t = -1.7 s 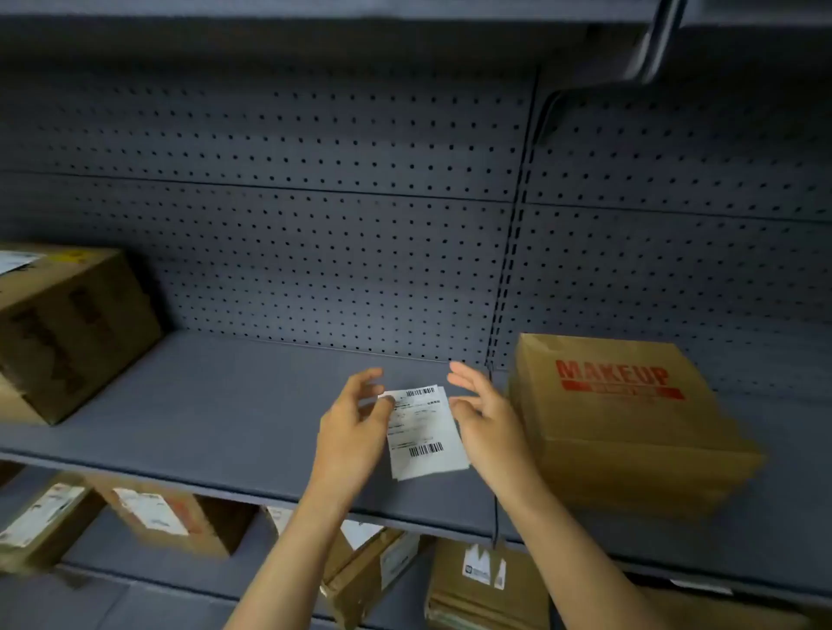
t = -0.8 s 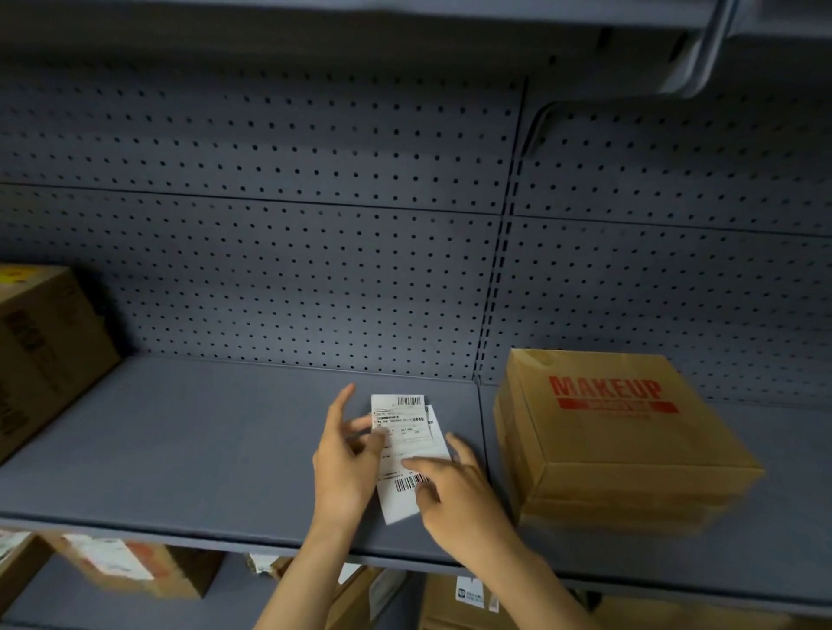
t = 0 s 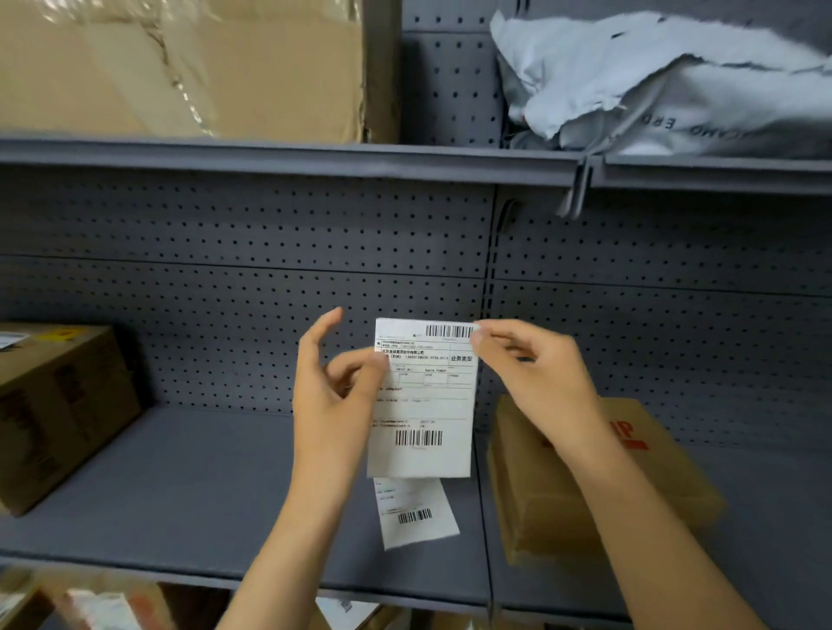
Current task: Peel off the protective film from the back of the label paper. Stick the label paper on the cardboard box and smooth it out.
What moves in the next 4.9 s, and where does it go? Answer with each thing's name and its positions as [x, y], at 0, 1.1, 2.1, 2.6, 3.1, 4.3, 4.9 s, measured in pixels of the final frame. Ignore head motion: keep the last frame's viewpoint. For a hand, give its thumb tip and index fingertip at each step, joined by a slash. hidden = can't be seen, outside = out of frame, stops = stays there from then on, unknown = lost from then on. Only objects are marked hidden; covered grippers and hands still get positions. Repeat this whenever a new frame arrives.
white printed shipping label: [422, 397] [485, 349] [499, 404] [491, 404] [469, 327] [382, 309] [273, 372]
translucent label backing paper: hidden hidden hidden hidden [497, 365] [527, 333] [508, 410]
left hand: [377, 355]/[340, 308] [515, 341]/[525, 326] [515, 339]/[524, 334] [496, 334]/[511, 339] [426, 313]/[444, 316] [285, 308]/[303, 304] [256, 317]/[274, 317]
right hand: [477, 336]/[472, 324] [530, 333]/[509, 331] [525, 336]/[504, 339] [508, 340]/[497, 350] [531, 344]/[520, 350] [635, 329]/[618, 331] [551, 360]/[532, 366]

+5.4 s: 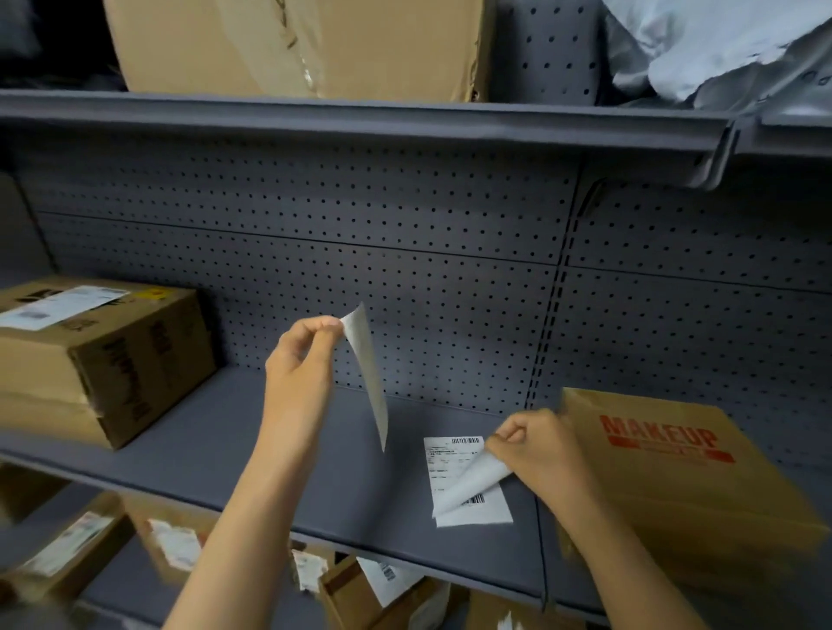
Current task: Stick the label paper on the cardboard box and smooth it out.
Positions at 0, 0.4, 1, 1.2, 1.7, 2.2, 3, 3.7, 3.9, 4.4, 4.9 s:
white printed shipping label: [369, 374] [369, 393] [433, 360] [479, 360] [699, 376] [715, 414] [688, 444] [687, 450] [691, 449] [670, 449] [672, 449]
translucent label backing paper: [471, 482] [440, 466] stops
left hand: [336, 319]/[350, 329] [359, 332]/[373, 338] [378, 328]/[412, 332] [433, 338]/[443, 344] [625, 347]/[619, 372] [650, 386]/[646, 411] [636, 419]/[625, 443] [634, 424]/[612, 446] [653, 407]/[630, 411] [646, 425]/[629, 405] [652, 434]/[643, 419]
right hand: [488, 445]/[488, 451] [437, 413]/[449, 421] [468, 355]/[473, 365] [523, 356]/[526, 370] [749, 357]/[741, 383] [736, 394]/[734, 413] [707, 431]/[716, 457] [710, 433]/[723, 446] [698, 416]/[693, 401] [676, 426]/[652, 406] [664, 432]/[641, 408]

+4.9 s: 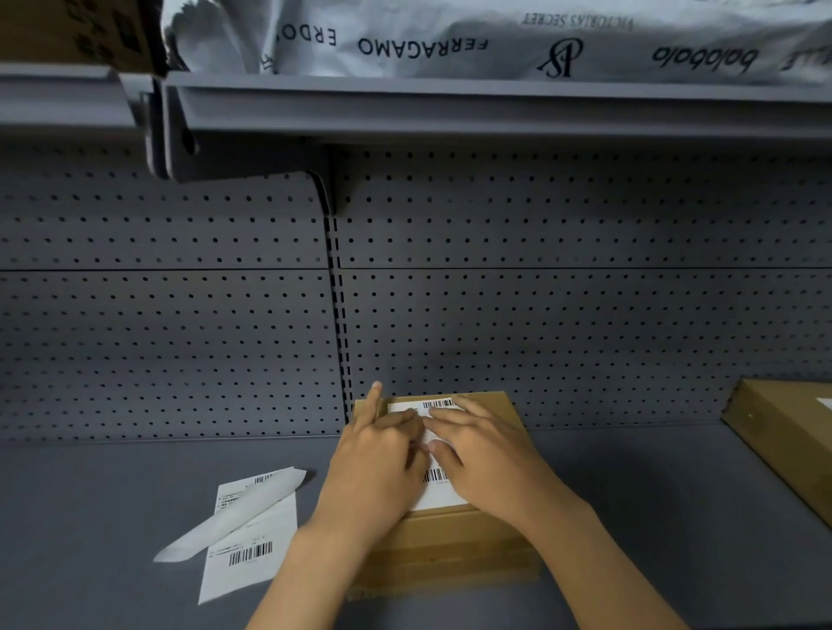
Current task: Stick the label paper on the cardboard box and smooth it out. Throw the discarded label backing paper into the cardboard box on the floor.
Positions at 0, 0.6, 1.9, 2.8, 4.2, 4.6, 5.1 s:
left hand: [422, 439]/[426, 420] [422, 442]/[425, 414] [394, 470]/[408, 446] [432, 502]/[446, 467] [255, 510]/[270, 472] [99, 535]/[120, 484] [163, 562]/[171, 548]
right hand: [431, 435]/[420, 410] [439, 436]/[429, 413] [474, 454]/[460, 432] [448, 502]/[436, 477] [430, 466]/[421, 429] [216, 462]/[212, 423] [245, 509]/[247, 465]

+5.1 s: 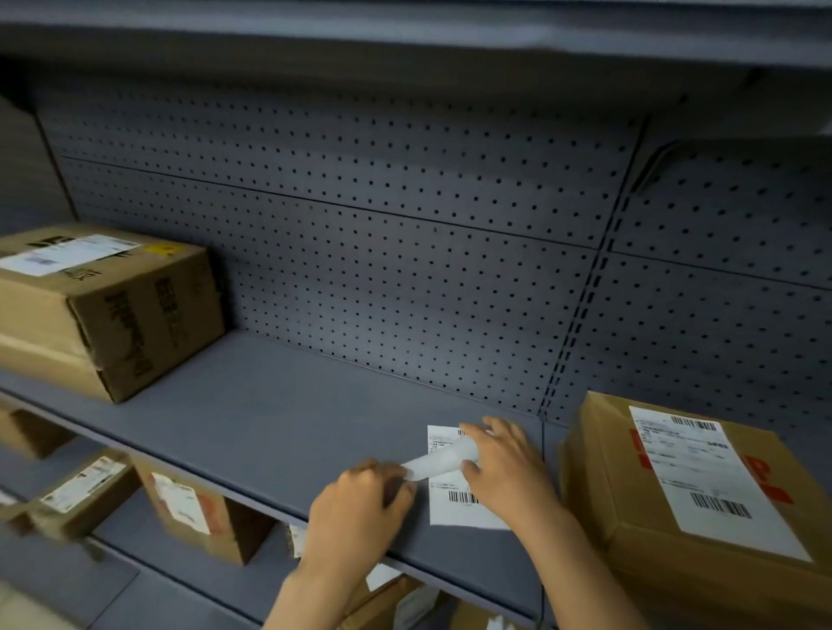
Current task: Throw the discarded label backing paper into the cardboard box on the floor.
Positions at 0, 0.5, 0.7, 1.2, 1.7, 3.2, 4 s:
translucent label backing paper: [438, 461] [445, 437] [429, 419] [334, 419] [64, 478] outside outside
left hand: [413, 479]/[409, 467] [429, 429]/[404, 459] [403, 402]/[410, 418] [282, 400]/[297, 425] outside unknown
right hand: [465, 457]/[463, 417] [458, 450]/[461, 434] [444, 430]/[453, 402] [375, 403]/[360, 390] [134, 432]/[107, 420] outside outside

